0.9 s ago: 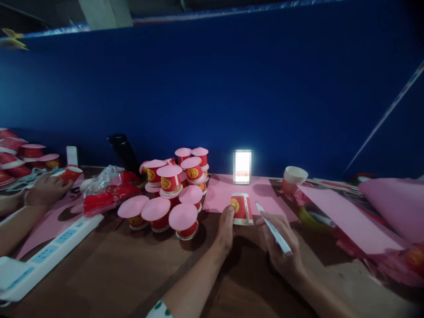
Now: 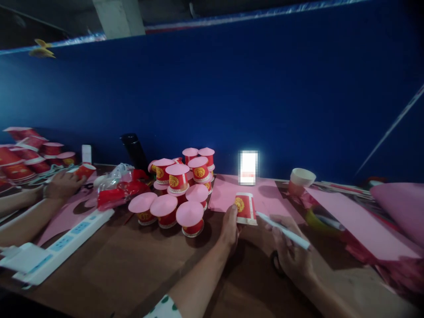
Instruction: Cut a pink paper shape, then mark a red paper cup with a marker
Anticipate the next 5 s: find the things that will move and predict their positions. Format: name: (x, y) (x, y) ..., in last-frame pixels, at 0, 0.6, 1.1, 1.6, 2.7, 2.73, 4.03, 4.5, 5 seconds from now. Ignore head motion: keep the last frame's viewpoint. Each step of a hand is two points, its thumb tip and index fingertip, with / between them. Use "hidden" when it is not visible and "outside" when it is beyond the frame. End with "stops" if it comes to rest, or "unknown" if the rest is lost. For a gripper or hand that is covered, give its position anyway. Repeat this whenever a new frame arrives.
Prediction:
right hand: (274, 228)/(269, 220) (270, 230)/(264, 227) (270, 229)/(264, 227) (270, 229)/(263, 228) (272, 227)/(268, 230) (272, 227)/(269, 230) (273, 226)/(268, 231) (276, 225)/(270, 225) (270, 228)/(265, 226)

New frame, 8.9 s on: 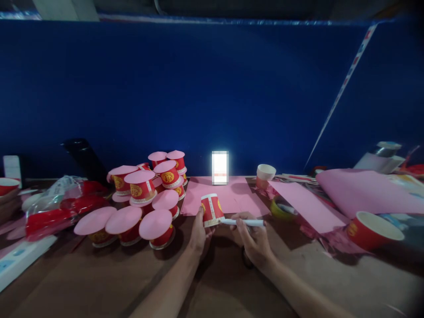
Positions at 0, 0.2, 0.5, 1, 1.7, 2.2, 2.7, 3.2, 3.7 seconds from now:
white marker pen: (242, 223) (245, 220) (244, 220) (241, 220) (236, 219) (232, 225) stops

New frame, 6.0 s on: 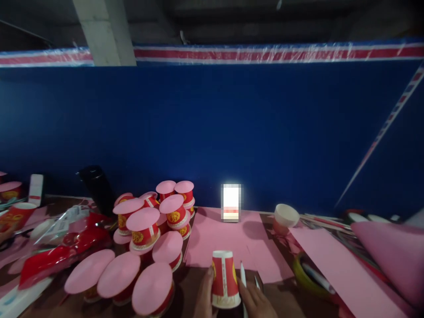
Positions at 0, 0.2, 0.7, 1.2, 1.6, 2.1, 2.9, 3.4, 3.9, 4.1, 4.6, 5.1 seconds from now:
white marker pen: (244, 287) (244, 294) (245, 295) outside outside outside outside (247, 298) (245, 301) stops
left hand: (218, 296)/(214, 273) (216, 283)/(214, 266) (213, 269)/(221, 261) (214, 269)/(225, 261) (217, 266)/(222, 263) (219, 269)/(222, 273) (218, 270)/(225, 270) (212, 268)/(222, 259) (211, 269)/(222, 264) (212, 269)/(223, 264) (211, 270)/(221, 267) (211, 270)/(222, 271)
right hand: (249, 303)/(233, 280) (250, 309)/(233, 277) (247, 313)/(234, 277) outside/(252, 304) outside/(251, 314) outside/(250, 315) outside/(247, 305) (241, 310)/(239, 276) (240, 314)/(236, 278) (241, 314)/(236, 277) (240, 314)/(235, 278) (241, 312)/(235, 283)

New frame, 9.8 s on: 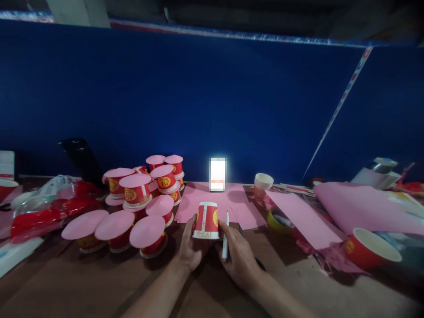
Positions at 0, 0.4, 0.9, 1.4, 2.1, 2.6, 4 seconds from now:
white marker pen: (226, 236) (226, 236) (227, 233) (243, 223) (241, 245) stops
right hand: (222, 245)/(218, 222) (221, 246)/(218, 222) (224, 242)/(217, 222) (237, 223)/(232, 206) (233, 244)/(229, 236) (233, 247)/(228, 239) (233, 247)/(231, 240)

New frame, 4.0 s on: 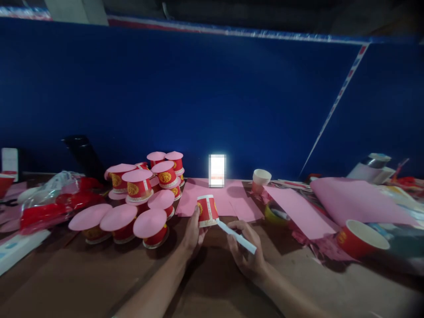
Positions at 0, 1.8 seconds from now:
left hand: (200, 207)/(206, 206) (202, 207)/(209, 215)

